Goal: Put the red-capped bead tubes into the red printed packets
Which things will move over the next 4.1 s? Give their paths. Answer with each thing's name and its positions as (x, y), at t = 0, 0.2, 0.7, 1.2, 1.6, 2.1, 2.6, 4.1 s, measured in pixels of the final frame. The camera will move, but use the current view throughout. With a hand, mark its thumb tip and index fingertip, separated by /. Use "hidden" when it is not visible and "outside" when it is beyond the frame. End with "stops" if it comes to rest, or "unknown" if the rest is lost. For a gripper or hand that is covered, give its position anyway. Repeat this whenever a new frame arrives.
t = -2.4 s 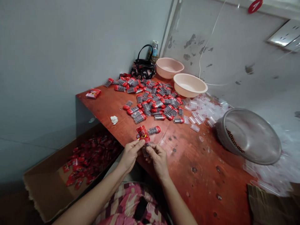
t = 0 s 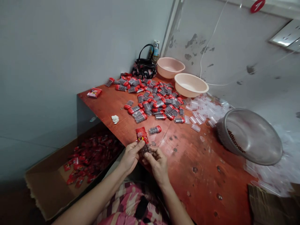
red printed packet: hidden hidden (141, 138) (146, 138) (142, 146) (132, 143) (129, 136) (141, 137)
red-capped bead tube: (155, 130) (155, 130) (155, 130) (155, 130) (155, 130) (149, 122) (143, 145) (144, 148)
left hand: (143, 143)/(147, 146) (146, 148)/(147, 156) (129, 145)/(129, 137) (141, 143)/(145, 137) (142, 144)/(144, 148) (132, 140)/(132, 144) (127, 135)/(127, 133) (143, 144)/(145, 146)
right hand: (148, 153)/(149, 150) (147, 151)/(152, 147) (151, 144)/(152, 145) (151, 137)/(152, 135) (149, 133)/(151, 134) (148, 125)/(154, 125) (144, 148)/(145, 147) (146, 150)/(147, 147)

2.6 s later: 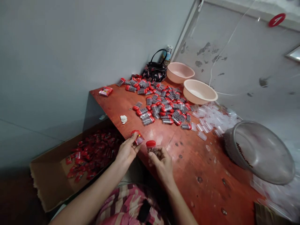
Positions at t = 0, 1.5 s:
red printed packet: (137, 137) (150, 140)
left hand: (136, 136)/(135, 135) (152, 147)/(153, 150)

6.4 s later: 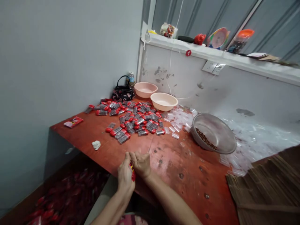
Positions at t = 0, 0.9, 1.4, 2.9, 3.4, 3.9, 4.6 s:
stack of red printed packets: (133, 172) (140, 166) stops
red printed packet: hidden hidden (141, 160) (124, 162) (116, 168) (102, 172) (108, 165)
red-capped bead tube: (124, 138) (124, 138) (124, 138) (124, 138) (122, 138) (128, 146) (120, 176)
left hand: (128, 152)/(134, 157) (135, 160)/(136, 151) (138, 163)/(141, 158) (115, 162)/(119, 160) (114, 168)/(114, 174) (102, 170)/(105, 174) (108, 164)/(110, 166)
right hand: (127, 159)/(127, 162) (136, 148)/(135, 148) (146, 154)/(146, 154) (127, 155)/(129, 151) (121, 137)/(129, 134) (123, 146)/(126, 147) (119, 182)/(119, 178)

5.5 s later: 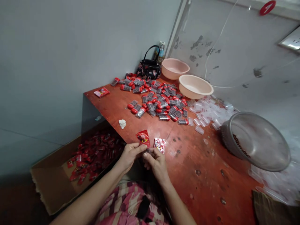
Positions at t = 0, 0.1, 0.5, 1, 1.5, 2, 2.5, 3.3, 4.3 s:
red printed packet: (143, 139) (144, 139) (149, 147) (140, 138) (143, 136) (144, 139) (109, 142) hidden hidden
red-capped bead tube: (147, 153) (147, 153) (146, 163) (143, 153) (148, 149) (148, 151) (118, 146) hidden hidden
left hand: (146, 147)/(146, 151) (147, 147)/(147, 151) (149, 154)/(148, 159) (143, 144)/(146, 148) (146, 145)/(147, 147) (147, 147)/(149, 152) (117, 149)/(126, 147) (141, 141)/(143, 137) (141, 141)/(140, 145)
right hand: (146, 154)/(146, 155) (146, 154)/(147, 153) (156, 145)/(154, 143) (154, 148)/(154, 144) (150, 154)/(151, 151) (150, 154)/(151, 154) (135, 156)/(142, 152) (151, 140)/(148, 134) (163, 115)/(168, 118)

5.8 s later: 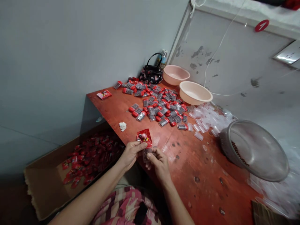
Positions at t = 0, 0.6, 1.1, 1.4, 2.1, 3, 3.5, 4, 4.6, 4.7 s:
red printed packet: (144, 137) (142, 139) (142, 141) (144, 142) (128, 141) hidden hidden hidden hidden hidden
red-capped bead tube: (147, 153) (146, 152) (146, 154) (147, 158) (133, 154) hidden hidden hidden hidden hidden
red printed packet: hidden hidden hidden hidden (142, 142) (142, 142) (145, 139) (140, 144) (132, 140) (132, 138)
red-capped bead tube: (164, 122) (164, 122) (164, 122) (164, 122) (164, 122) (164, 122) (164, 122) (164, 122) (148, 143) (142, 149)
left hand: (147, 144)/(149, 147) (146, 145)/(147, 146) (145, 146)/(146, 149) (146, 150)/(148, 155) (130, 149)/(135, 148) (140, 150)/(140, 140) (142, 146)/(145, 140) (140, 144)/(140, 147) (131, 136)/(131, 136) (132, 136)/(133, 135)
right hand: (150, 153)/(148, 154) (148, 154)/(149, 153) (148, 156)/(149, 154) (150, 154)/(150, 153) (139, 157)/(141, 156) (150, 152)/(149, 153) (149, 141)/(152, 136) (161, 123)/(162, 127) (151, 148)/(152, 147) (146, 157)/(147, 155)

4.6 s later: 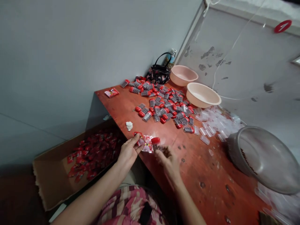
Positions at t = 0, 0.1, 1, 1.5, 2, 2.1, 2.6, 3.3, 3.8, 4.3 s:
red printed packet: (139, 140) (140, 139) (150, 139) (151, 139) (151, 142) (151, 144) (150, 146) hidden hidden hidden
red-capped bead tube: (157, 145) (151, 151) (154, 156) (154, 156) (153, 158) (154, 160) (151, 160) hidden hidden hidden
red printed packet: hidden hidden hidden hidden hidden hidden hidden (149, 143) (154, 140) (139, 141)
left hand: (138, 136)/(138, 136) (140, 136)/(140, 135) (152, 145)/(154, 147) (154, 147)/(156, 150) (154, 149)/(156, 153) (154, 152)/(156, 158) (153, 154)/(153, 158) (148, 146)/(151, 139) (149, 146)/(152, 138) (140, 142)/(140, 146)
right hand: (159, 150)/(159, 149) (153, 159)/(154, 156) (154, 157)/(155, 156) (155, 154)/(156, 155) (154, 157)/(155, 158) (154, 156)/(155, 158) (151, 157)/(154, 158) (157, 150)/(156, 154) (157, 140)/(159, 136) (148, 117)/(150, 122)

